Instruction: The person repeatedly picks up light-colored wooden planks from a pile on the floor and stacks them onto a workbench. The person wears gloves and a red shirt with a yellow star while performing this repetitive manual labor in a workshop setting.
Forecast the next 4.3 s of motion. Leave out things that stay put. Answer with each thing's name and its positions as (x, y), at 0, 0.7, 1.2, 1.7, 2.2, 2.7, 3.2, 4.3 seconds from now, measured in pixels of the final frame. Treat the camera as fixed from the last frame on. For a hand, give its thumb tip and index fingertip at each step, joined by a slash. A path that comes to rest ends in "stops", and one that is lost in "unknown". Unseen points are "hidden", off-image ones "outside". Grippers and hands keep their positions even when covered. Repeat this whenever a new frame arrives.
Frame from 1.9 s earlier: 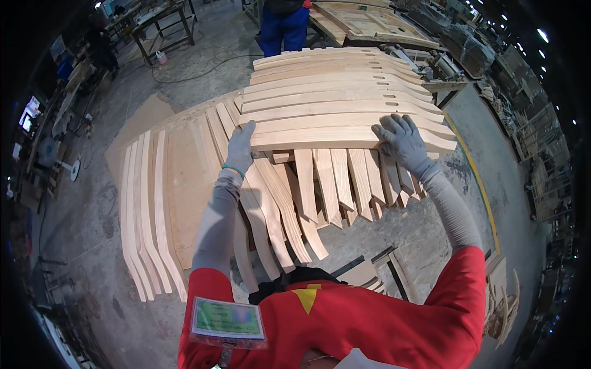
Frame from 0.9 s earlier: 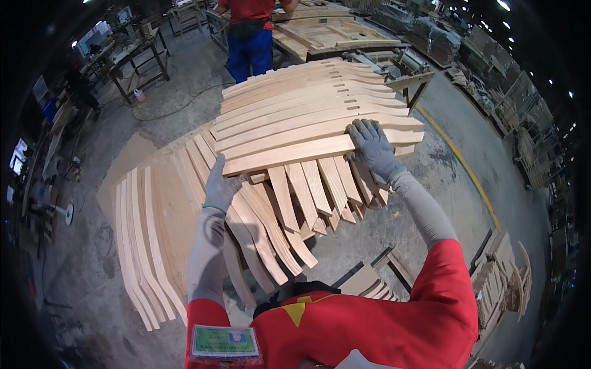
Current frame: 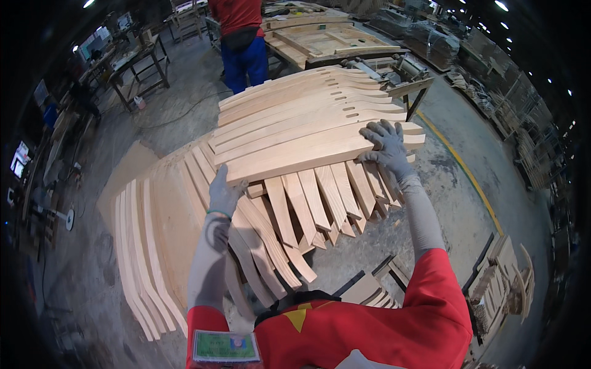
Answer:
curved light wooden plank with slot: (319, 154) (324, 143) stops
left hand: (246, 180)/(233, 165) (207, 245)/(216, 240) (207, 340)/(212, 333) (180, 335)/(184, 327) (180, 329)/(183, 319) (181, 274)/(173, 260) (172, 263)/(168, 250) (229, 280)/(234, 264)
right hand: (361, 160)/(365, 130) (349, 184)/(349, 159) (266, 305)/(254, 293) (252, 329)/(245, 316) (252, 342)/(251, 328) (252, 339)/(249, 325) (299, 339)/(303, 327) (273, 367)/(282, 358)

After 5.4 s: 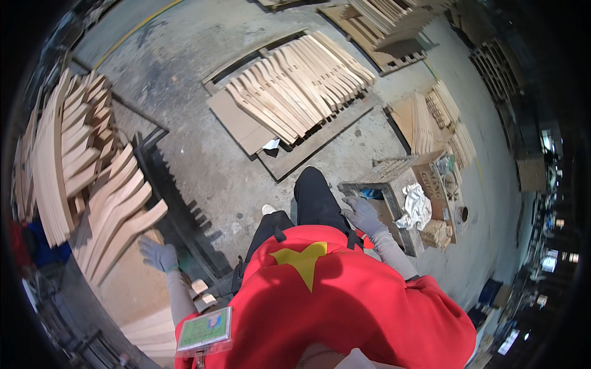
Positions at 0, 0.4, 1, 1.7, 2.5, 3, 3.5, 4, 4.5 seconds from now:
curved light wooden plank: hidden hidden hidden (347, 61) (343, 63) (339, 71) (301, 101) (165, 190) (136, 271)
curved light wooden plank: hidden hidden hidden (343, 64) (339, 67) (332, 77) (302, 113) (179, 202) (150, 271)
left hand: (163, 247)/(140, 235) (161, 241)/(138, 237) (206, 232)/(179, 223) (286, 159)/(272, 163) (284, 163)/(273, 167) (303, 130)/(294, 134) (311, 126)/(308, 123) (198, 188)/(197, 181) (132, 272)/(136, 267)
right hand: (342, 212)/(344, 200) (347, 201)/(349, 191) (358, 130)/(358, 130) (350, 78)/(360, 69) (341, 77)/(347, 67) (350, 83)/(342, 87) (336, 110)/(327, 118) (273, 131)/(259, 140) (204, 201)/(197, 201)

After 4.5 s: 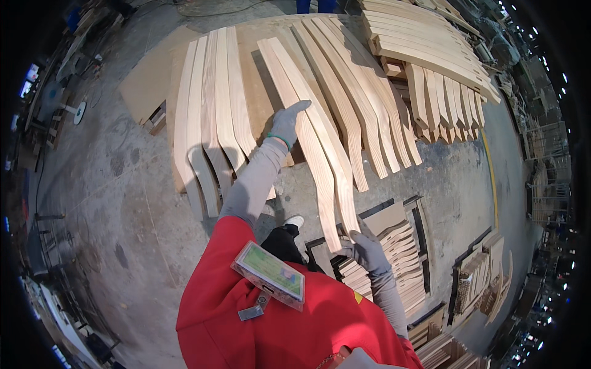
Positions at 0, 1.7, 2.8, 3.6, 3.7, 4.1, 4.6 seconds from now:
curved light wooden plank: (240, 103) (240, 103) (241, 105) (241, 118) (242, 121) (248, 124) (250, 124)
curved light wooden plank: (319, 125) (328, 117) (319, 92) (294, 108) (280, 118) (277, 123) (279, 117)
curved light wooden plank: (303, 131) (306, 93) stops
left hand: (308, 102)/(306, 104) (313, 262)/(313, 259) (285, 175)/(250, 158) (272, 204)/(270, 189) (274, 208)/(271, 193) (278, 204)/(275, 186) (277, 198)/(286, 188)
right hand: (354, 235)/(350, 216) (368, 273)/(367, 266) (330, 174)/(347, 148) (328, 184)/(325, 160) (317, 180)/(309, 164) (314, 171)/(297, 170) (303, 180)/(293, 180)

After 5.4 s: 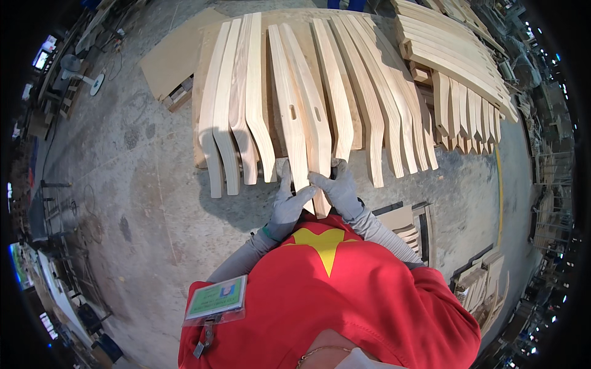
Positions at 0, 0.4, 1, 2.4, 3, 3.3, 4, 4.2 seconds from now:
curved light wooden plank: (289, 111) (292, 109) (322, 104) (477, 64) (484, 65) stops
curved light wooden plank: (311, 109) (312, 108) (346, 104) (488, 62) (493, 66) stops
curved light wooden plank: (336, 88) (336, 88) (336, 88) (336, 88) (336, 88) (336, 88) (338, 90) (337, 101)
curved pinkish wooden plank: (238, 92) (238, 92) (238, 92) (238, 92) (238, 92) (238, 90) (244, 88) (259, 97)
left hand: (309, 189)/(299, 163) (313, 211)/(319, 194) (345, 196)/(357, 197) (296, 196)/(297, 189) (252, 175)/(241, 166) (251, 158)/(236, 146) (253, 145)/(252, 144) (265, 163)/(269, 162)
right hand: (312, 176)/(328, 164) (304, 153)/(333, 129) (304, 104)/(315, 83) (467, 48)/(472, 45) (408, 135)/(408, 112) (336, 180)/(352, 159) (325, 180)/(342, 160) (335, 180)/(332, 167)

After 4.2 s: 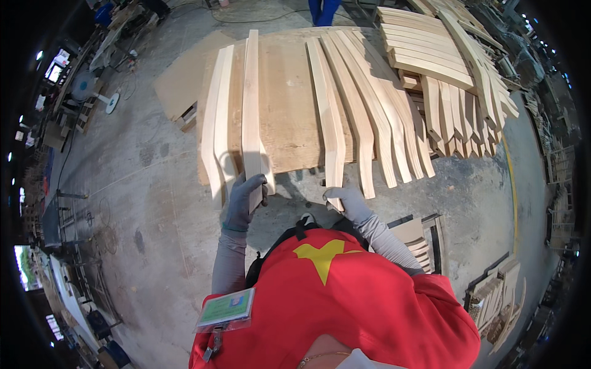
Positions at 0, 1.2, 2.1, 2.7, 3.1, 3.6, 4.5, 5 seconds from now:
curved light wooden plank: (330, 115) (314, 130) (316, 125) (319, 122) (317, 126) (343, 125) (462, 68) (462, 59)
curved pinkish wooden plank: (251, 115) (299, 133) (293, 129) (295, 127) (303, 129) (326, 126) (446, 66) (452, 56)
left hand: (258, 176)/(263, 175) (299, 186)/(316, 182) (319, 206)/(319, 199) (318, 208)/(325, 196) (316, 203)/(309, 187) (346, 200)/(352, 190) (311, 212)/(312, 199) (351, 186)/(347, 176)
right hand: (330, 192)/(328, 180) (331, 195)/(328, 180) (322, 205)/(328, 191) (322, 199)/(320, 191) (323, 175)/(340, 149) (312, 117)/(330, 96) (436, 40)/(441, 36) (445, 84)/(448, 69)

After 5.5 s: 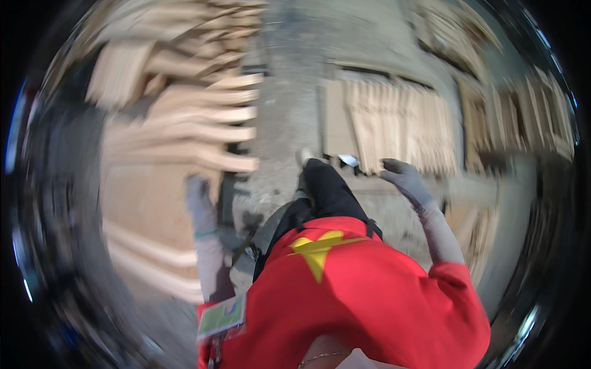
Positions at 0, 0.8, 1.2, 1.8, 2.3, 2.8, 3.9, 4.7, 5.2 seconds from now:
pair of curved light wooden planks: hidden (410, 119) (410, 119) (403, 117) (410, 124) (411, 154) (170, 244) hidden hidden
left hand: (203, 185)/(206, 178) (253, 129)/(218, 121) (345, 147)/(321, 130) (354, 187)/(335, 177) (372, 178)/(367, 163) (413, 176)/(424, 172) (141, 229)/(137, 243) (193, 210)/(165, 211) (332, 208)/(310, 198)
right hand: (381, 173)/(384, 161) (391, 217)/(395, 207) (411, 180)/(419, 168) (396, 132)/(406, 121) (407, 131)/(407, 128) (428, 160)/(417, 164) (366, 157)/(360, 163) (375, 178)/(372, 180) (398, 157)/(399, 156)

